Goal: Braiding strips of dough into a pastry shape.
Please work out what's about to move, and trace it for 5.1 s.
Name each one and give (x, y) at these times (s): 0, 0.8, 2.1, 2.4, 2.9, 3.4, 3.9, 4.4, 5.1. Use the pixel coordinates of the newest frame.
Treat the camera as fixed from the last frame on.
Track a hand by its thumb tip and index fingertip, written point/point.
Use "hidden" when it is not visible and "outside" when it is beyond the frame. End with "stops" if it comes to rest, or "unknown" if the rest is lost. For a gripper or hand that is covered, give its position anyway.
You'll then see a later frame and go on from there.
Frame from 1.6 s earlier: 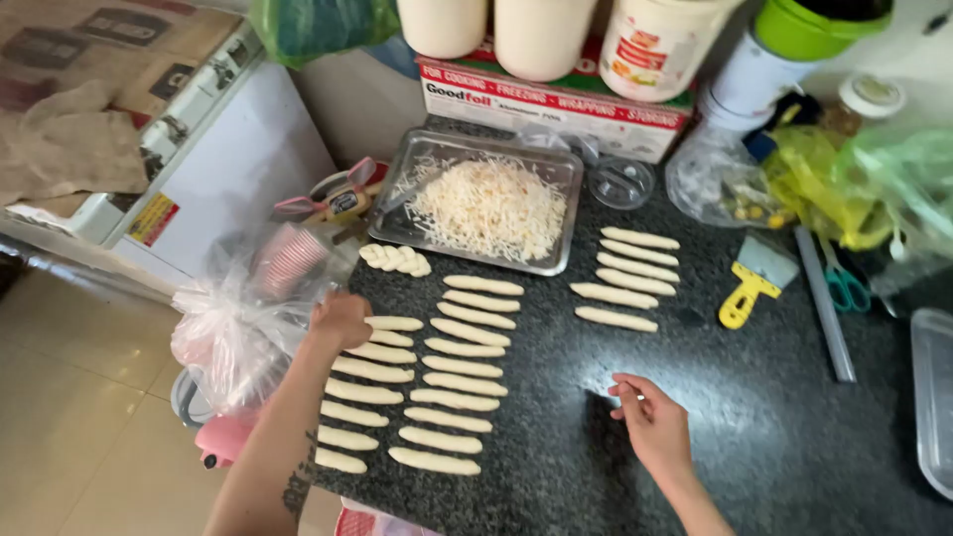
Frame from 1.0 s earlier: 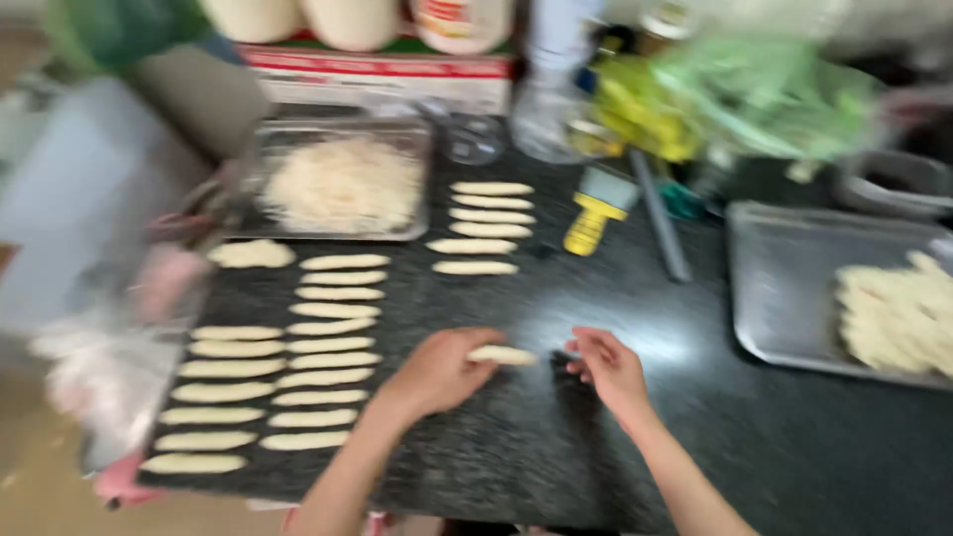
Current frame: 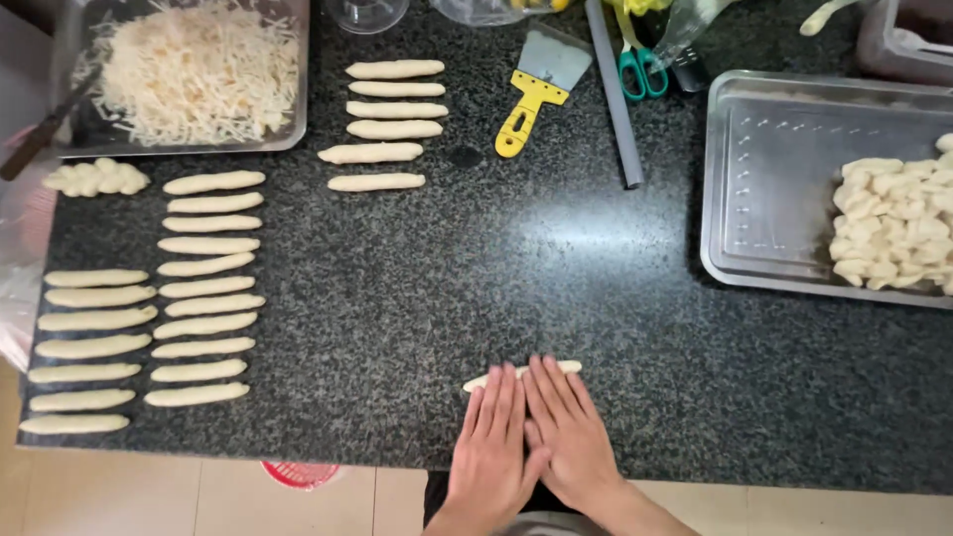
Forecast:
dough strip: (521, 372) (517, 342) (528, 372) (514, 288) (525, 344) (529, 364) (512, 292) (516, 305) (543, 363)
left hand: (551, 447)/(521, 382) (532, 355)/(522, 307) (541, 441)/(531, 391) (505, 245)/(486, 198) (517, 372)/(514, 319) (513, 414)/(511, 359) (501, 252)/(487, 207) (499, 272)/(474, 226) (470, 398)/(472, 374)
right hand: (525, 425)/(523, 372) (530, 351)/(532, 299) (534, 441)/(523, 388) (522, 248)/(531, 197) (535, 352)/(529, 304) (551, 415)/(536, 362) (526, 264)/(519, 223) (528, 270)/(537, 225) (610, 367)/(613, 354)

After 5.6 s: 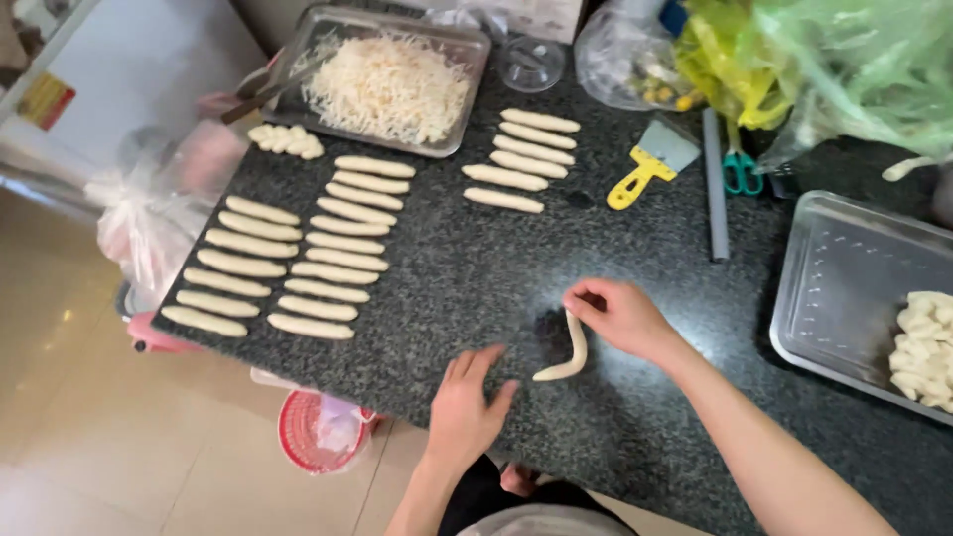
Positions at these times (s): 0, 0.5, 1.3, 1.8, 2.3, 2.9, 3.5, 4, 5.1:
dough strip: (578, 354) (501, 320) (440, 317) stops
dough strip: (262, 211) (262, 211) (262, 211) (262, 211) (262, 211) (260, 212) (248, 151) (664, 355) (623, 310)
left hand: (508, 389)/(502, 351) (480, 375)/(478, 347) (408, 366)/(398, 345) (394, 382)/(389, 356) (314, 357)/(312, 330) (223, 198)/(212, 201) (249, 155)/(248, 133) (644, 352)/(652, 333) (652, 257)/(635, 217)
right hand: (573, 306)/(569, 307) (531, 284)/(517, 276) (451, 262)/(452, 258) (450, 255)/(452, 255) (462, 265)/(464, 238) (485, 247)/(487, 234) (504, 276)/(497, 268) (763, 326)/(760, 315) (647, 255)/(668, 224)

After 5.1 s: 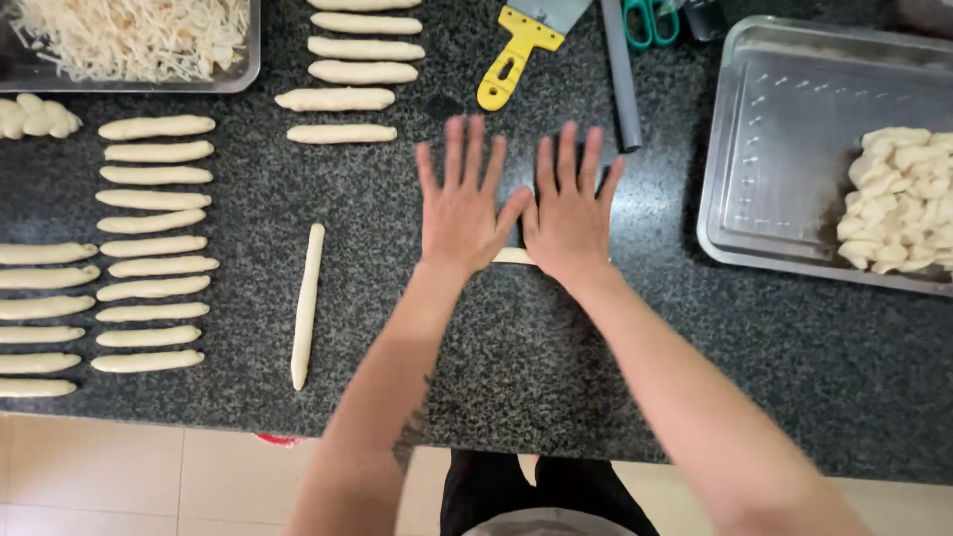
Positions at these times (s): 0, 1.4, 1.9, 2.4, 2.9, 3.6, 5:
dough strip: (514, 256) (526, 275) (526, 281) (536, 360) (540, 348) (546, 362) (344, 316)
left hand: (527, 192)/(500, 137) (516, 237)/(503, 185) (500, 232)/(482, 178) (538, 411)/(519, 358) (519, 385)/(528, 332) (503, 410)/(508, 361) (343, 428)/(320, 405)
right hand: (524, 188)/(545, 137) (549, 233)/(553, 184) (557, 231)/(572, 176) (535, 410)/(531, 353) (553, 379)/(541, 329) (586, 423)/(593, 356) (313, 247)/(305, 234)

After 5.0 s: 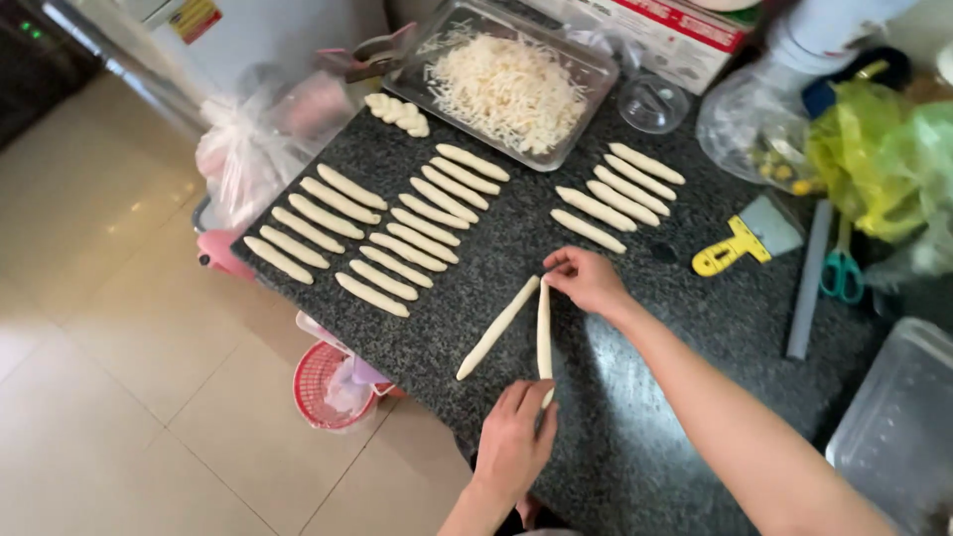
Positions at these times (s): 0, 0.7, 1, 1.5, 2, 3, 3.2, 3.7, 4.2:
dough strip: (351, 188) (351, 188) (351, 188) (351, 188) (351, 188) (339, 179) (347, 156) (788, 449) (731, 465)
left hand: (553, 412)/(552, 383) (545, 401)/(543, 373) (547, 399)/(544, 374) (559, 420)/(564, 392) (381, 347)/(376, 324) (329, 159)/(332, 136) (356, 155)/(360, 140) (792, 443)/(803, 427) (798, 428)/(773, 394)
right hand: (550, 281)/(548, 270) (539, 273)/(540, 269) (541, 272)/(543, 270) (563, 293)/(552, 271) (587, 272)/(579, 256) (576, 293)/(575, 284) (588, 317)/(584, 303) outside/(944, 472) (758, 411)/(764, 389)

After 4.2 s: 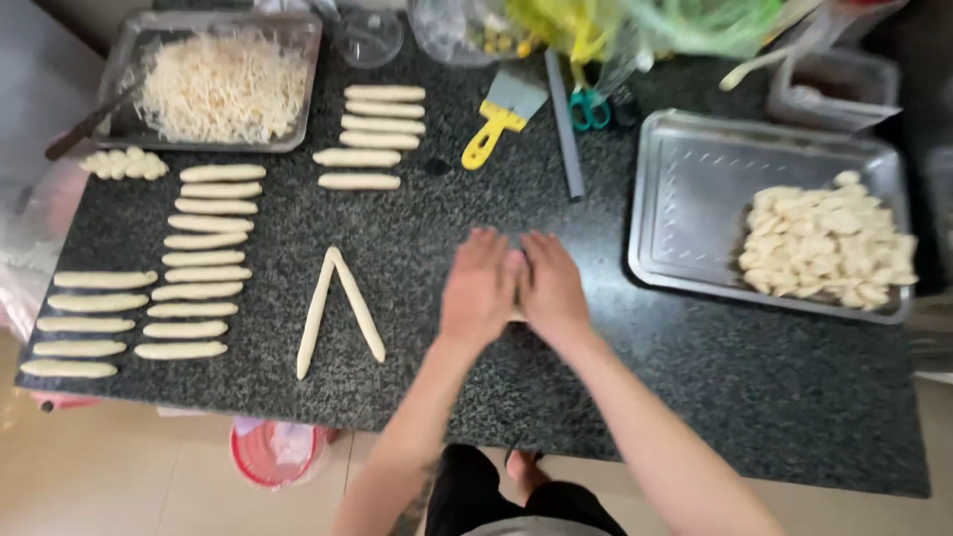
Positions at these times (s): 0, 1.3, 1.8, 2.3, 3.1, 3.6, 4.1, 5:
dough strip: (517, 314) (517, 265) (520, 312) (531, 340) (536, 319) (536, 328) (293, 308) (262, 291)
left hand: (519, 257)/(505, 240) (506, 213)/(490, 169) (504, 307)/(499, 265) (515, 383)/(508, 336) (468, 340)/(454, 293) (485, 358)/(488, 345) (227, 354)/(226, 332) (176, 327)/(177, 311)
right hand: (516, 259)/(520, 239) (530, 224)/(549, 176) (532, 308)/(533, 263) (539, 386)/(532, 340) (607, 329)/(618, 281) (590, 326)/(586, 312) (358, 270)/(353, 249) (331, 256)/(341, 251)

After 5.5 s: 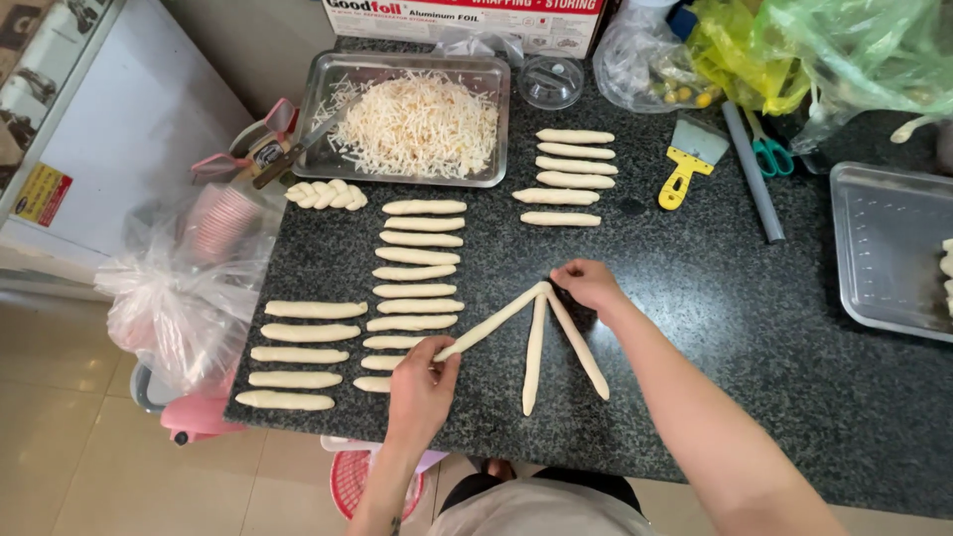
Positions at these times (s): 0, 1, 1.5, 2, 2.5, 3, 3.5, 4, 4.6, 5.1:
dough strip: (533, 353) (533, 353) (533, 353) (533, 353) (533, 353) (533, 353) (533, 353) (538, 342) (589, 290) (590, 323)
dough strip: (578, 344) (578, 344) (578, 344) (578, 344) (578, 344) (578, 344) (520, 332) (545, 340) (545, 340) (520, 336)
dough strip: (490, 323) (494, 322) (499, 323) (499, 321) (496, 327) (497, 320) (504, 281) (532, 279) (575, 332) (567, 325)
left hand: (453, 361)/(451, 345) (456, 359)/(454, 341) (461, 350)/(461, 333) (468, 351)/(468, 336) (467, 346)/(467, 333) (468, 325)/(467, 310) (484, 268)/(485, 255) (535, 288)/(539, 274) (620, 370)/(631, 345) (554, 302)/(546, 284)
right hand: (555, 276)/(558, 283) (549, 285)/(559, 287) (593, 303)/(583, 291) (550, 307)/(545, 301) (549, 306)/(540, 293) (577, 365)/(594, 360) (490, 342)/(503, 320) (533, 376)/(550, 374) (601, 285)/(610, 276) (582, 335)/(589, 318)

